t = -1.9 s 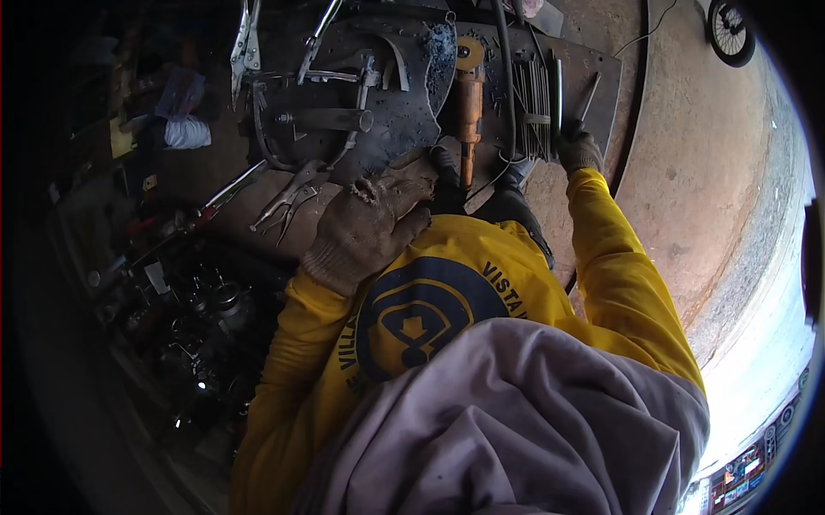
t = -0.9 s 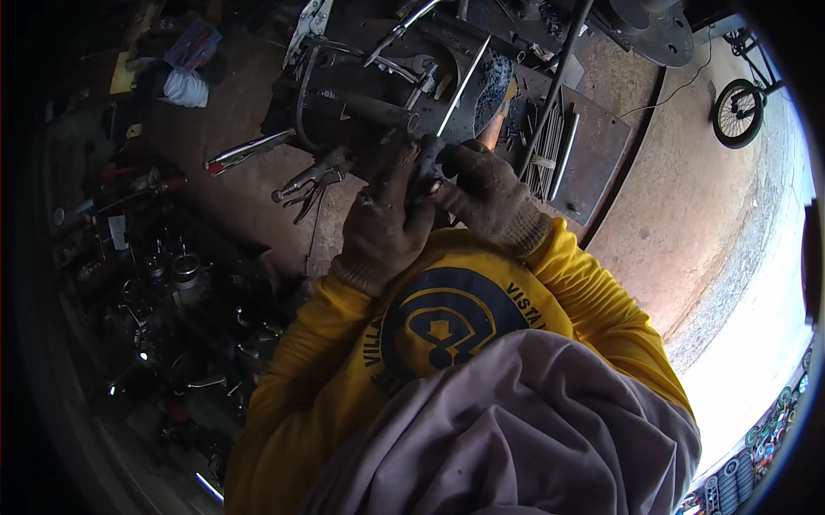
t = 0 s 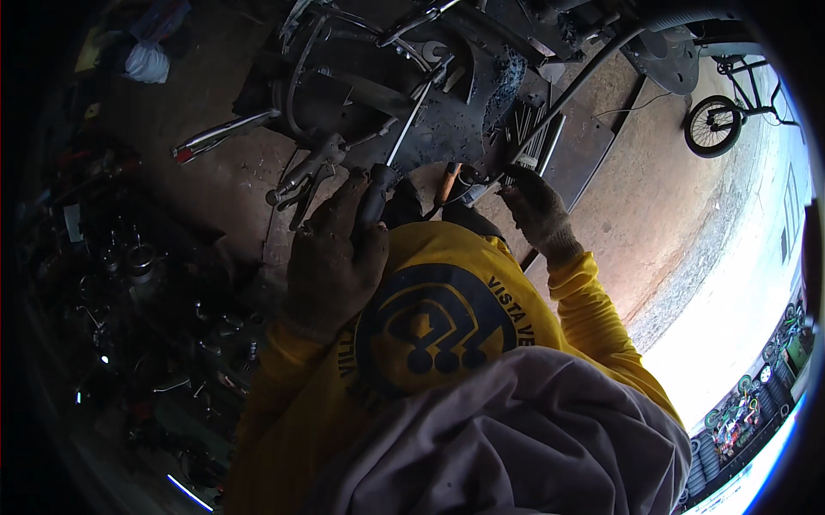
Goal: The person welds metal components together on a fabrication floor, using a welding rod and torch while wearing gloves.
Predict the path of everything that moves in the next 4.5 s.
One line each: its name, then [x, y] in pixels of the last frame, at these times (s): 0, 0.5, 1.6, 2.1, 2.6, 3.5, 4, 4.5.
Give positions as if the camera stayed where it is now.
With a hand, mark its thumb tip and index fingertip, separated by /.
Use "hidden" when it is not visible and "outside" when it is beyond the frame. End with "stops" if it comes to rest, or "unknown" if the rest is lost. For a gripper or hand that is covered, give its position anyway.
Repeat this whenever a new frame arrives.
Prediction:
long screwdriver with black handle: [393, 153] [394, 151] [405, 155] [414, 164] [420, 158] [409, 160] [415, 157] [405, 154]
left hand: [379, 227]/[363, 172] [376, 229]/[358, 177] [399, 231]/[377, 180] [423, 237]/[392, 184] [435, 241]/[404, 183] [410, 224]/[402, 181] [415, 222]/[408, 181] [397, 217]/[394, 176]
right hand: [505, 192]/[507, 174] [510, 194]/[511, 174] [512, 191]/[515, 169] [512, 200]/[514, 177] [511, 208]/[519, 185] unknown

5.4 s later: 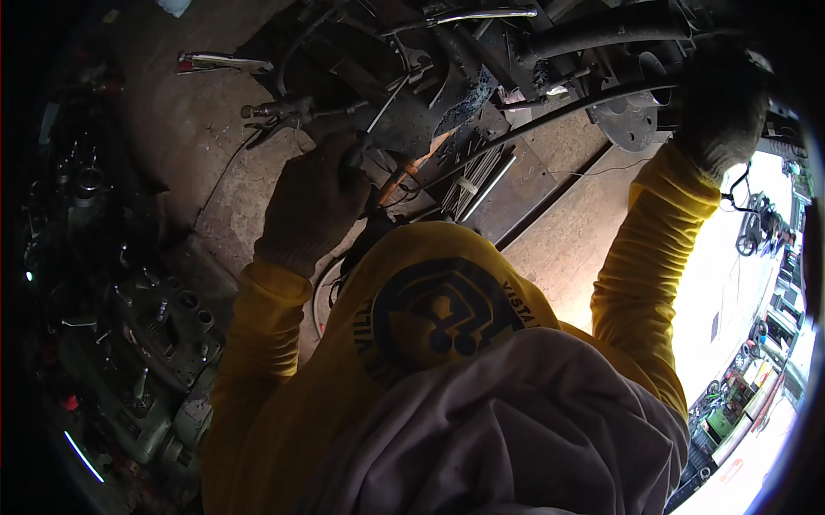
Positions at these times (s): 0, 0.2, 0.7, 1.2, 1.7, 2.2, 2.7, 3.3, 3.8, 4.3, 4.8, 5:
welding electrode holder with rod: [737, 71] [759, 146] [643, 221] [583, 214] [572, 203] [573, 201] [572, 201] [571, 197] [571, 195] [573, 197] [573, 192] [579, 193]
left hand: [359, 167]/[354, 145] [362, 164]/[363, 142] [356, 169]/[352, 145] [355, 176]/[351, 139] [358, 183]/[353, 141] [359, 185]/[355, 139] [362, 188]/[351, 148] [362, 191]/[349, 153] [360, 190]/[350, 147] [360, 186]/[354, 149] [362, 194]/[359, 154] [359, 197]/[355, 157]
right hand: [706, 53]/[710, 41] [717, 128]/[745, 104] [611, 258]/[613, 222] [567, 261]/[564, 229] [553, 248]/[550, 225] [551, 250]/[551, 226] [547, 249]/[548, 226] [545, 247]/[550, 221] [544, 249]/[550, 220] [542, 248]/[552, 223] [547, 247]/[551, 220] [553, 243]/[549, 220]

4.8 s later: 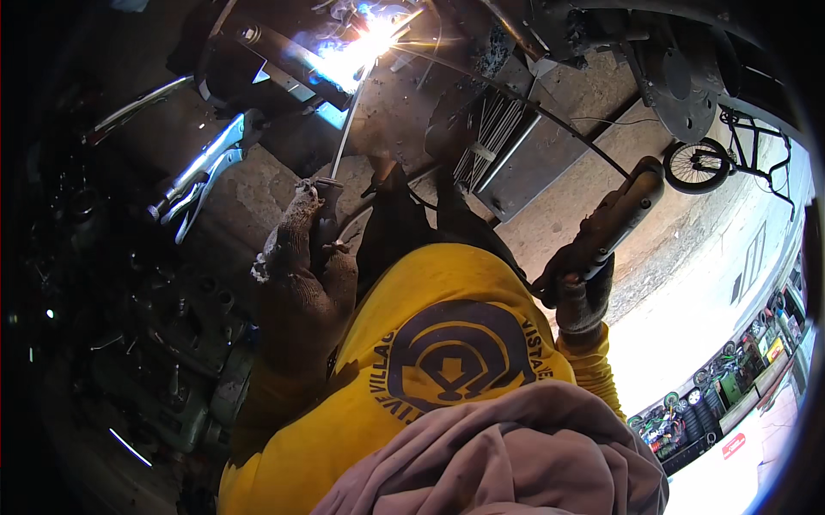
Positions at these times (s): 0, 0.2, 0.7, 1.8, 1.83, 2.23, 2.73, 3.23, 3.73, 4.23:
welding electrode holder with rod: [614, 221] [620, 225] [616, 222] [611, 219] [611, 218] [610, 217] [620, 227] [620, 225] [625, 229] [628, 236]
left hand: [331, 245]/[317, 194] [330, 245]/[315, 194] [328, 236]/[309, 180] [331, 231]/[309, 177] [331, 231]/[310, 177] [327, 243]/[309, 190] [327, 237]/[311, 181] [324, 236]/[309, 184] [327, 235]/[309, 182] [310, 223]/[295, 177]
right hand: [571, 278]/[580, 225] [578, 275]/[578, 223] [576, 274]/[582, 224] [565, 270]/[578, 221] [565, 270]/[578, 220] [568, 272]/[577, 222] [578, 277]/[587, 224] [574, 276]/[586, 224] [580, 278]/[592, 225] [581, 289]/[596, 234]

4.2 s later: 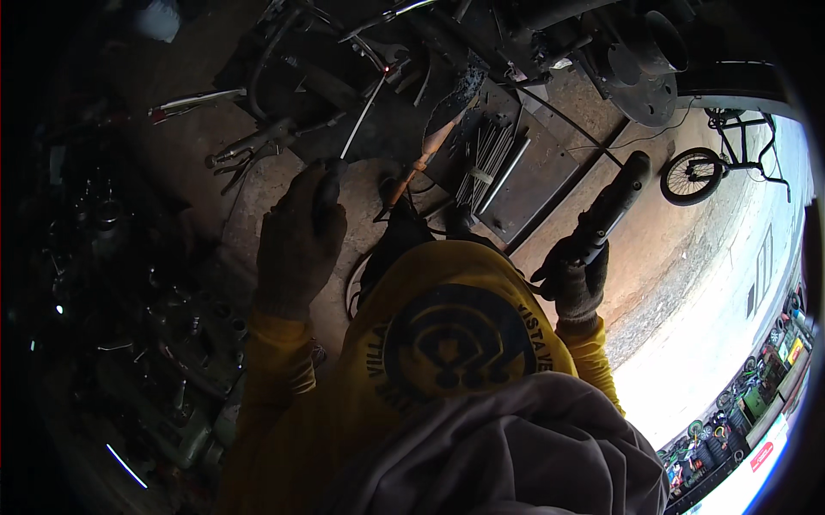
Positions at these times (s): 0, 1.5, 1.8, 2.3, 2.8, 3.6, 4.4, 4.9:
welding electrode holder with rod: [607, 210] [575, 193] [575, 192] [576, 190] [575, 190] [583, 189] [576, 188] [575, 187]
left hand: [329, 202]/[320, 167] [340, 208]/[327, 173] stops
right hand: [571, 261]/[580, 218] [546, 243]/[558, 207] [546, 243]/[555, 210] [544, 242]/[555, 208] [545, 242]/[556, 207] [550, 241]/[562, 204] [545, 240]/[556, 204] [544, 239]/[554, 206]

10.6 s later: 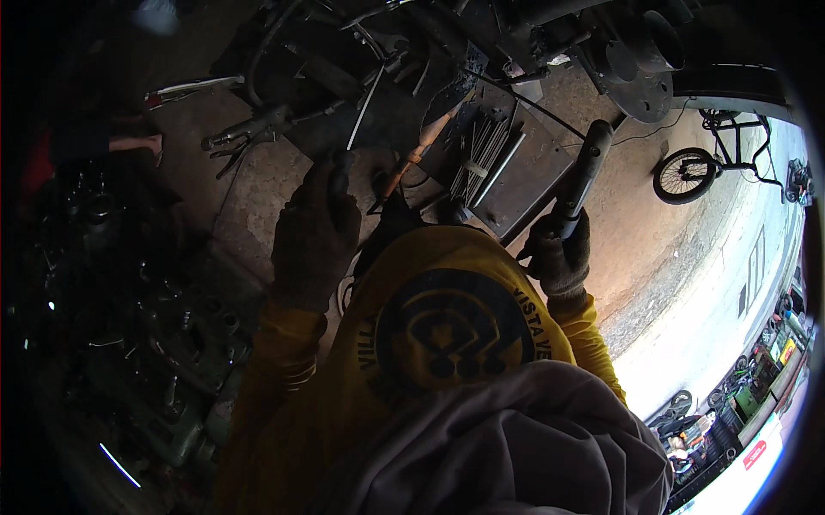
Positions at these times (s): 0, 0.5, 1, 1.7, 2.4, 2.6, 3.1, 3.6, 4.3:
long screwdriver with black handle: [352, 139] [353, 139] [353, 138] [350, 138] [351, 139] [345, 137] [342, 152] [362, 179] [433, 79]
welding electrode holder with rod: [580, 180] [582, 182] [584, 185] [588, 184] [591, 186] [593, 186] [602, 193] [614, 202] [623, 228]
left hand: [345, 196]/[332, 160] [345, 196]/[330, 159] [346, 195]/[332, 155] [342, 192]/[327, 158] [345, 193]/[332, 158] [333, 192]/[326, 155] [312, 213]/[321, 172] [317, 252]/[327, 192] [413, 156]/[411, 108]
right hand: [549, 232]/[559, 199] [550, 233]/[558, 199] [551, 233]/[557, 200] [556, 233]/[560, 199] [556, 234]/[563, 199] [557, 233]/[564, 199] [566, 240]/[574, 203] [579, 240]/[585, 206] [589, 257]/[597, 225]

